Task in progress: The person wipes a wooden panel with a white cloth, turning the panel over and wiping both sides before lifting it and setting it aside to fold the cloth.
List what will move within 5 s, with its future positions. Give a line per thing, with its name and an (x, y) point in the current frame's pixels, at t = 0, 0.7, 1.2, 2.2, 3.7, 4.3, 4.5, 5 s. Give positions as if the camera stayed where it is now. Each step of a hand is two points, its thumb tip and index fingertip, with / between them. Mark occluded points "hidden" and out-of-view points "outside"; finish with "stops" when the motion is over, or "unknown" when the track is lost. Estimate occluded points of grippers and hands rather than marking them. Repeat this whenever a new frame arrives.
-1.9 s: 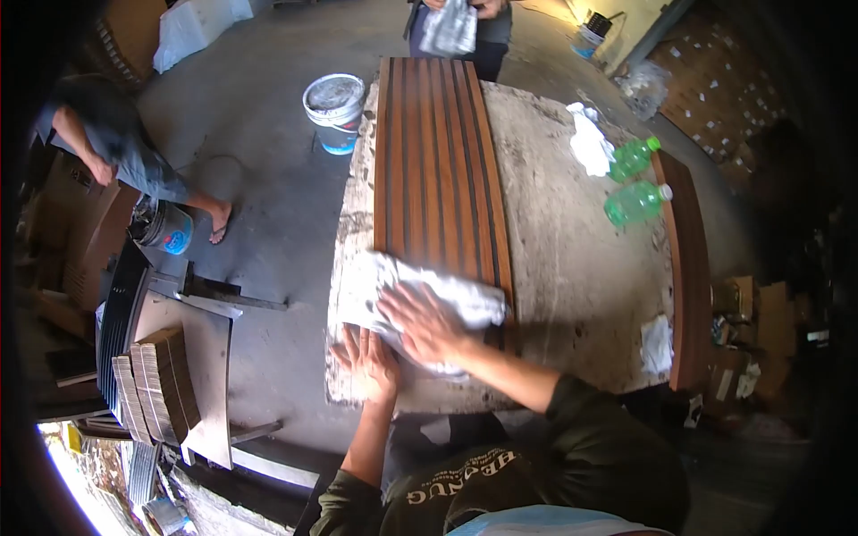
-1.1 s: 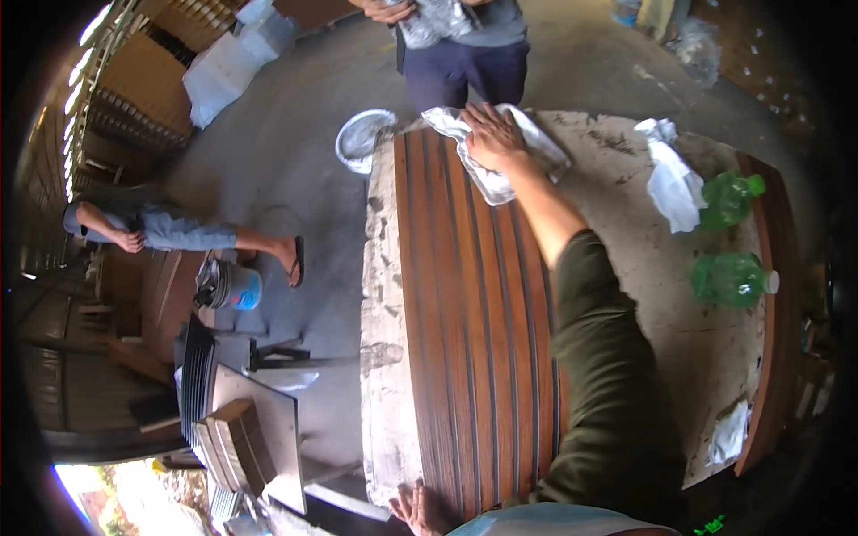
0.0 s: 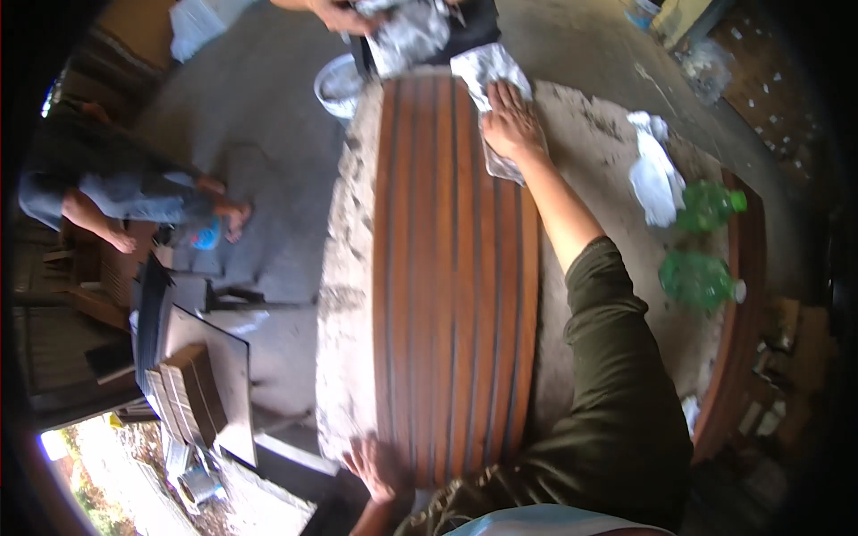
stained white wiping cloth: (496, 107) (449, 448) (453, 451) (438, 458) (444, 451) (438, 464) (476, 450) (490, 474)
left hand: (394, 457)/(377, 440) (392, 443)/(381, 421) (403, 441)/(383, 418) (468, 466)/(436, 443) (480, 452)/(464, 422) (442, 464)/(426, 439) (506, 449)/(502, 417) (508, 469)/(484, 448)
right hand: (487, 112)/(494, 83) (441, 475)/(422, 454) (420, 475)/(415, 452) (449, 485)/(446, 454) (447, 480)/(467, 444) (464, 333)/(461, 297) stops

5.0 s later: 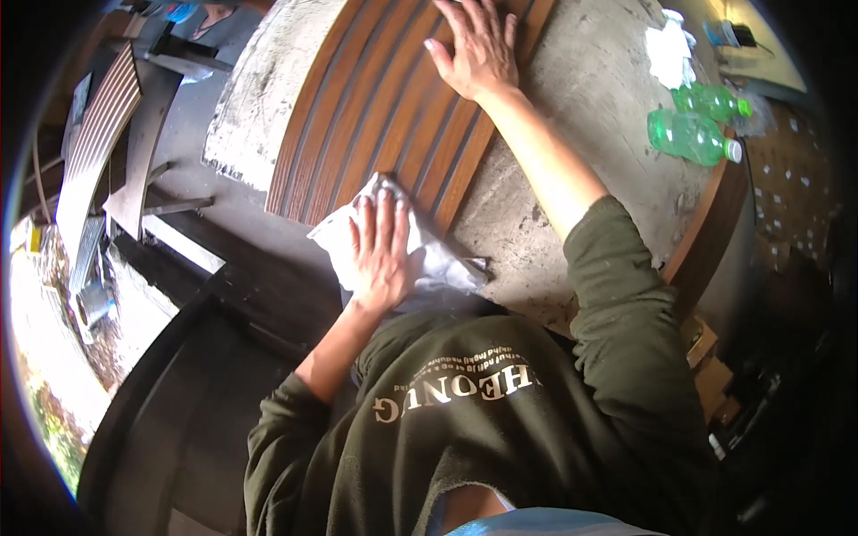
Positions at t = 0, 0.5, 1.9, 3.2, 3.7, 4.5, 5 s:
stained white wiping cloth: (393, 248) (407, 210) (357, 192) (342, 213) (346, 208) (402, 98) (450, 57)
grooved brown wooden panel: (399, 91) (399, 91) (399, 91) (399, 91) (399, 91) (399, 91) (355, 47)
left hand: (417, 254)/(399, 201) (413, 208)/(415, 164) (378, 170)/(350, 127) (382, 200)/(335, 155) (365, 178)/(320, 146) (420, 50)/(402, 44) (316, 92)/(289, 53)
right hand: (434, 40)/outside (436, 48)/(442, 11) (440, 59)/(451, 24) (434, 32)/outside (418, 26)/outside (451, 61)/(469, 22) (420, 25)/outside

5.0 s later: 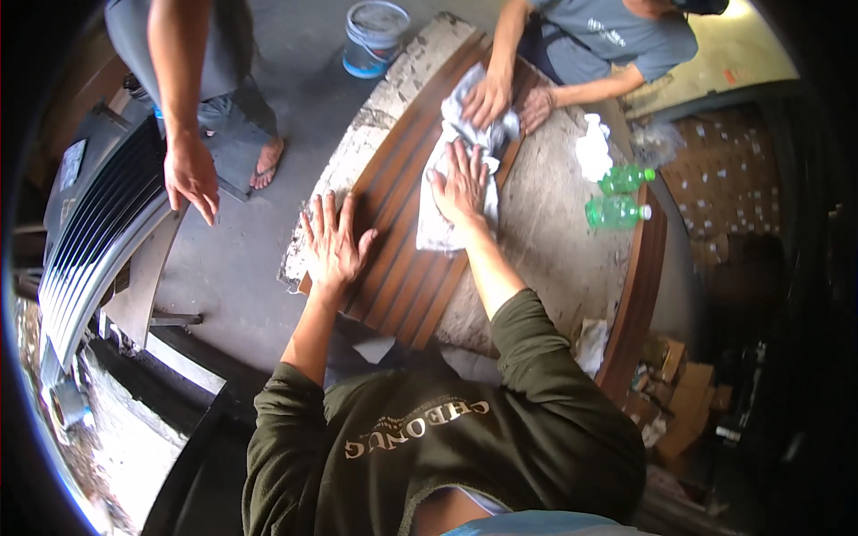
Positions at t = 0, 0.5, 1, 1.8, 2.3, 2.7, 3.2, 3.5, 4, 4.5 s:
stained white wiping cloth: (456, 198) (395, 274) (432, 212) (440, 218) (395, 224) (389, 154) (404, 125) (386, 189) (431, 59) (468, 82)
grooved brown wooden panel: (418, 201) (429, 175) (423, 175) (431, 168) (438, 163) (435, 152) (448, 153) (446, 143) hidden hidden
left hand: (371, 230)/(345, 195) (355, 235)/(332, 202) (353, 238)/(333, 207) (356, 240)/(337, 207) (358, 245)/(340, 208) (367, 224)/(347, 188) (380, 244)/(360, 206) (377, 248)/(355, 213) unknown
right hand: (433, 173)/(450, 143) (379, 264)/(374, 226) (440, 195)/(464, 169) (443, 202)/(464, 170) (381, 217)/(386, 176) (381, 136)/(389, 108) (411, 96)/(420, 75) (395, 177)/(386, 152) (449, 36)/(458, 26) (488, 66)/(500, 53)

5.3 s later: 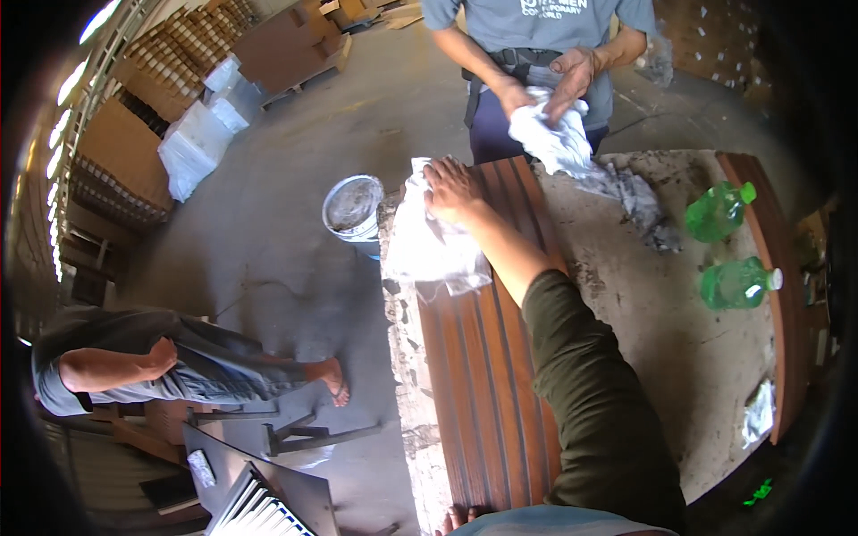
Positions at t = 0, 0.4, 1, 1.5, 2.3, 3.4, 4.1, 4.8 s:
stained white wiping cloth: (433, 239) (447, 304) (522, 329) (537, 478) (593, 510) (674, 437) (670, 421) (670, 421)
white rectangular cloth: (759, 411) (759, 411) (759, 411) (759, 411) (759, 411) (759, 411) (747, 393) (747, 411)
grooved brown wooden panel: hidden (496, 351) (510, 394) (509, 413) (515, 420) stops
right hand: (426, 194)/(427, 166) (451, 295)/(437, 266) (527, 283)/(512, 253) (546, 476)/(532, 455) (586, 526)/(570, 522) (693, 437)/(693, 412) (763, 388)/(755, 372) (758, 376)/(758, 359)

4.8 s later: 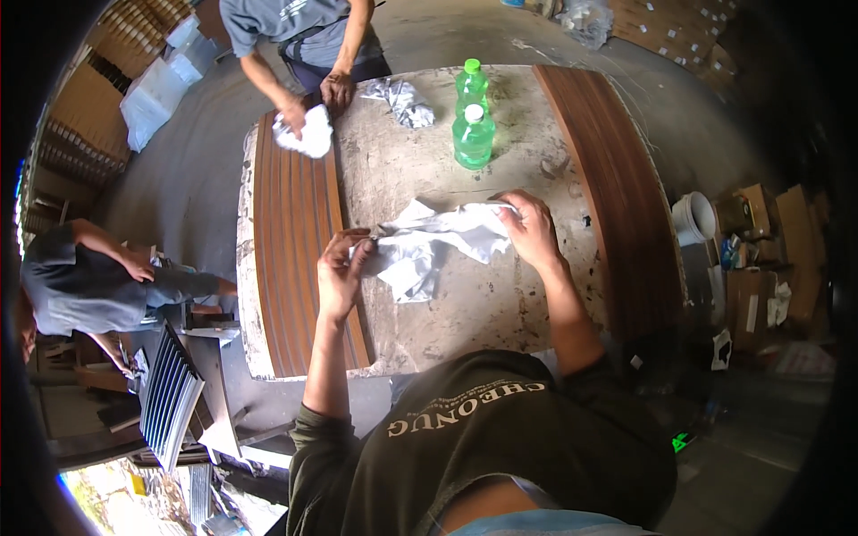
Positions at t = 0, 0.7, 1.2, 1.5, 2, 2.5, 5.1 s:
white rectangular cloth: (453, 228) (490, 193) (532, 181) (542, 237) (521, 271) (523, 258) (528, 246)
left hand: (372, 243)/(373, 243) (393, 197)/(395, 193) (414, 147)/(421, 137) (447, 264)/(457, 256) (449, 301)/(452, 298) (470, 294)/(478, 271) (464, 173)/(428, 129)
right hand: (492, 210)/(496, 198) (527, 154)/(534, 138) (613, 158)/(606, 142) (616, 257)/(610, 244) (593, 293)/(587, 281) (505, 302)/(513, 255) (553, 268)/(529, 227)

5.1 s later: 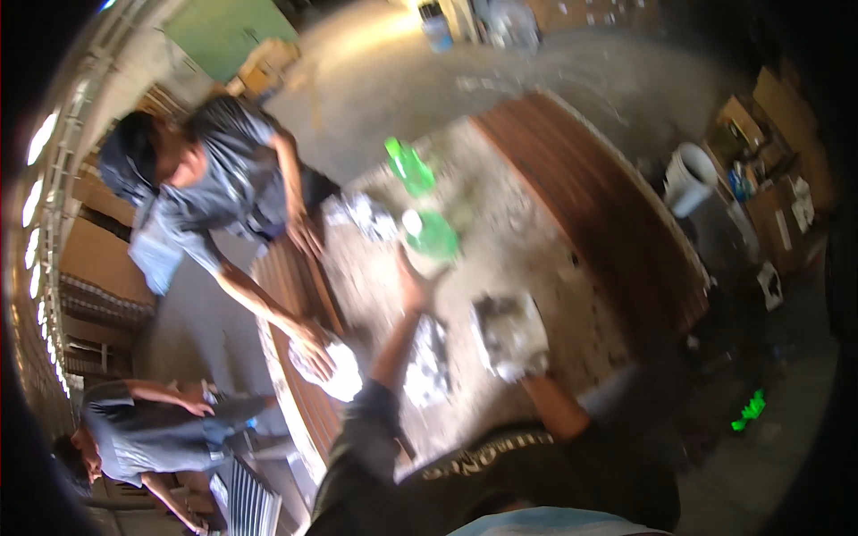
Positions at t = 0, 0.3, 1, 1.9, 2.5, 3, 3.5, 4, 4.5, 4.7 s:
white rectangular cloth: (509, 335) (535, 322) (524, 313) (509, 320) (509, 312) (513, 305) (531, 290) (547, 327) (432, 413) (374, 396)
green bottle with white cap: (429, 234) (437, 239) (486, 354) (470, 355) (475, 346) (482, 335) (491, 309) (482, 288) (440, 331) (440, 331)
left hand: (446, 267)/(397, 240) (459, 249)/(424, 235) (478, 367)/(471, 327) (453, 365)/(451, 314) (449, 351)/(457, 308) (454, 350)/(461, 307) (468, 326)/(462, 288) (463, 283)/(427, 265) (336, 431)/(311, 431) (327, 463)/(311, 462)
right hand: (547, 338)/(512, 309) (559, 300)/(543, 297) (541, 353)/(521, 289) (529, 312)/(509, 282) (527, 289)/(500, 282) (498, 296)/(496, 278) (562, 265)/(526, 260) (575, 304)/(539, 288) (409, 428)/(398, 403) (360, 412)/(364, 400)

